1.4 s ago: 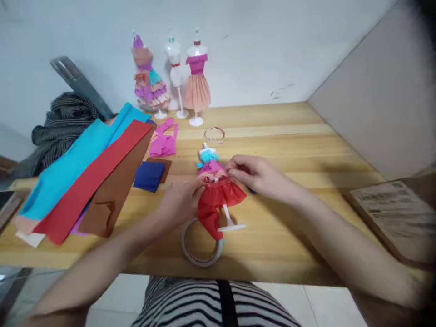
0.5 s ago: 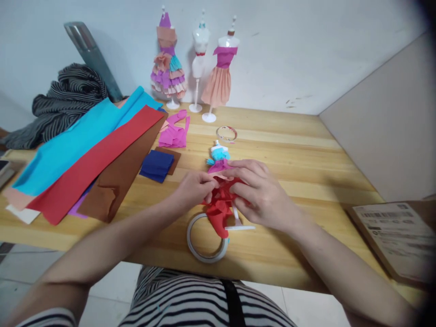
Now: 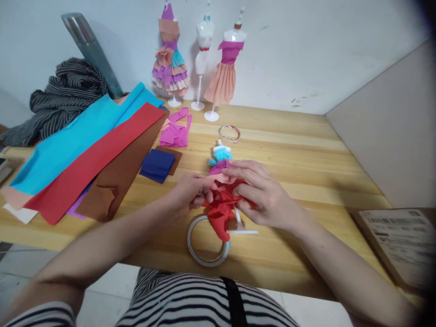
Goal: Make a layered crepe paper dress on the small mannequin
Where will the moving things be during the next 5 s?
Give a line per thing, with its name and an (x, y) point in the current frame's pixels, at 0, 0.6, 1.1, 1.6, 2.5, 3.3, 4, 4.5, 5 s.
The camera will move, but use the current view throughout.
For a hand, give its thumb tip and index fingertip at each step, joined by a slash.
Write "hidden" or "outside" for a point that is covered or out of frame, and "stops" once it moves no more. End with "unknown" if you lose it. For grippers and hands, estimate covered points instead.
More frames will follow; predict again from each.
small mannequin in blue, pink and peach paper dress: (223, 183) (223, 183) (227, 180) (228, 180) (229, 177) (229, 175) (238, 170) (244, 169) (246, 169)
pleated red crepe paper strip: (221, 206) (221, 205) (225, 201) (234, 201) (226, 195) (225, 193) (236, 188) (244, 183) (251, 183)
left hand: (216, 187)/(218, 190) (213, 187)/(209, 192) (212, 179)/(214, 184) (224, 210)/(217, 209) (206, 195)/(202, 202) (203, 195)/(199, 204) (225, 172)/(230, 178) (244, 176)/(236, 176) (246, 176)/(250, 174)
right hand: (240, 194)/(233, 198) (238, 194)/(230, 195) (248, 219)/(235, 204) (266, 234)/(251, 211) (268, 213)/(252, 194) (250, 203)/(249, 188) (248, 182)/(244, 178) (249, 197)/(249, 180) (253, 203)/(254, 196)

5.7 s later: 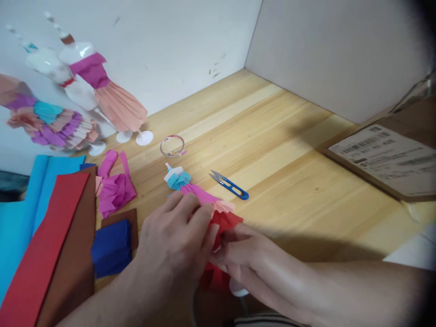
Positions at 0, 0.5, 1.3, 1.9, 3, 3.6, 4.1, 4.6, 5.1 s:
small mannequin in blue, pink and peach paper dress: (204, 213) (203, 216) (203, 216) (204, 215) (204, 216) (200, 219) (196, 222) (198, 224) (194, 231)
pleated red crepe paper strip: (219, 231) (217, 241) (221, 246) (219, 244) (212, 247) (211, 259) (207, 264) (206, 266) (206, 274)
right hand: (226, 268)/(217, 255) (234, 283)/(213, 262) (232, 214)/(233, 219) (231, 204)/(222, 216) (230, 231)/(220, 215) (217, 219)/(204, 218) (215, 224)/(200, 219) (215, 221)/(205, 224) (211, 225)/(200, 226)

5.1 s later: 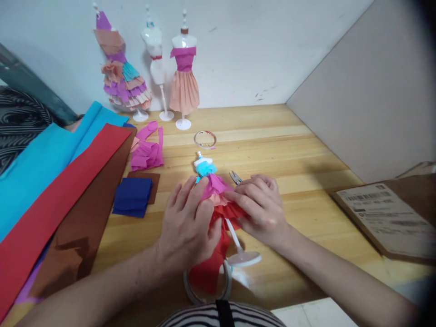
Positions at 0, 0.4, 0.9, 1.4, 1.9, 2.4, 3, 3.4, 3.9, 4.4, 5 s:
small mannequin in blue, pink and peach paper dress: (219, 199) (220, 199) (220, 199) (218, 199) (217, 200) (218, 201) (218, 201) (217, 202) (214, 204) (213, 206) (217, 204)
pleated red crepe paper strip: (220, 231) (217, 231) (216, 227) (215, 228) (213, 229) (214, 231) (214, 228) (215, 231) (216, 235) (210, 240) (218, 235)
left hand: (212, 215)/(213, 207) (208, 203)/(216, 201) (213, 189)/(214, 192) (215, 185)/(216, 190) (209, 189)/(218, 190) (217, 194)/(218, 200) (232, 238)/(220, 209) (201, 215)/(207, 208) (207, 219)/(204, 213) (195, 223)/(195, 222) (205, 228)/(202, 220)
right hand: (233, 200)/(225, 197) (237, 204)/(226, 198) (235, 210)/(231, 215) (235, 214)/(231, 220) (228, 215)/(221, 215) (225, 208)/(219, 213) (229, 214)/(219, 200) (231, 207)/(221, 203) (226, 209)/(217, 204) (227, 212)/(219, 210) (238, 212)/(227, 205)

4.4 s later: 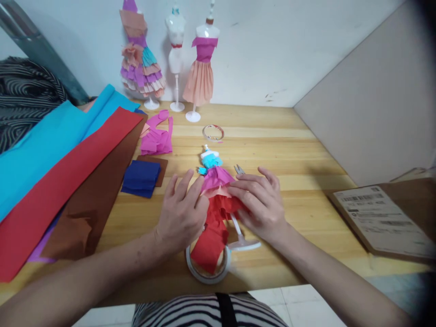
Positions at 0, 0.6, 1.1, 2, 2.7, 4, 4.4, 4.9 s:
small mannequin in blue, pink and peach paper dress: (221, 190) (224, 189) (229, 189) (233, 185) (231, 185) (226, 188) stops
pleated red crepe paper strip: (216, 219) (223, 216) (227, 216) (229, 209) (227, 209) (226, 214) stops
left hand: (202, 204)/(202, 204) (211, 209)/(209, 202) (220, 212)/(229, 198) (226, 180)/(231, 184) (230, 181)/(230, 185) (213, 205)/(221, 204) (216, 201)/(219, 198) (219, 201)/(219, 199)
right hand: (233, 196)/(227, 192) (243, 198)/(235, 189) (250, 203)/(247, 205) (248, 201)/(240, 199) (246, 200)/(240, 202) (240, 191)/(232, 183) (236, 194)/(229, 186) (240, 190)/(236, 188)

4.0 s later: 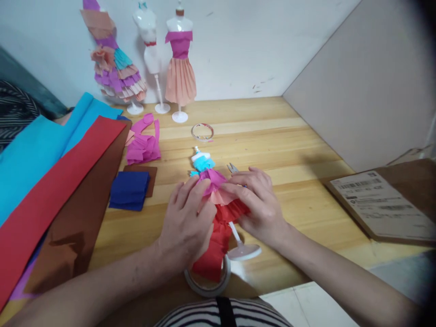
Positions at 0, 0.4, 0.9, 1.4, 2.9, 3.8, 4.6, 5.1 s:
pleated red crepe paper strip: (219, 223) (219, 224) (219, 223) (219, 226) (209, 236) (211, 232) stops
left hand: (205, 214)/(213, 212) (207, 209)/(211, 206) (211, 209)/(211, 206) (210, 207)/(209, 214) (197, 211)/(200, 213) (195, 202)/(194, 212) (194, 205)/(196, 204) (197, 206)/(204, 213)
right hand: (232, 196)/(222, 189) (228, 199)/(219, 191) (232, 194)/(227, 193) (224, 203)/(217, 195) (226, 246)/(205, 230) (226, 232)/(213, 211) (213, 238)/(201, 217) (212, 242)/(203, 232)

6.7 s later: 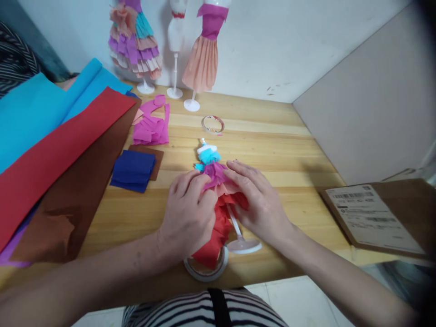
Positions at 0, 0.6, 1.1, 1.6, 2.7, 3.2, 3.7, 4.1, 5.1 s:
small mannequin in blue, pink and peach paper dress: (219, 186) (221, 187) (221, 188) (223, 185) (223, 176) (222, 177) stops
pleated red crepe paper strip: (221, 220) (227, 219) (228, 215) (227, 212) (222, 202) (223, 205) (224, 207) (220, 208) (225, 208)
left hand: (210, 202)/(214, 201) (217, 205)/(216, 214) (218, 203)/(218, 213) (216, 206)/(217, 215) (208, 190)/(212, 198) (211, 201)/(213, 209) (214, 200)/(216, 206) (205, 192)/(207, 203) (216, 191)/(219, 197)
right hand: (230, 194)/(220, 170) (244, 178)/(236, 167) (188, 147)/(202, 147) (198, 139)/(208, 140) (253, 186)/(237, 174) (233, 189)/(221, 173) (226, 187)/(221, 187) (230, 184)/(223, 179) (239, 186)/(225, 175)

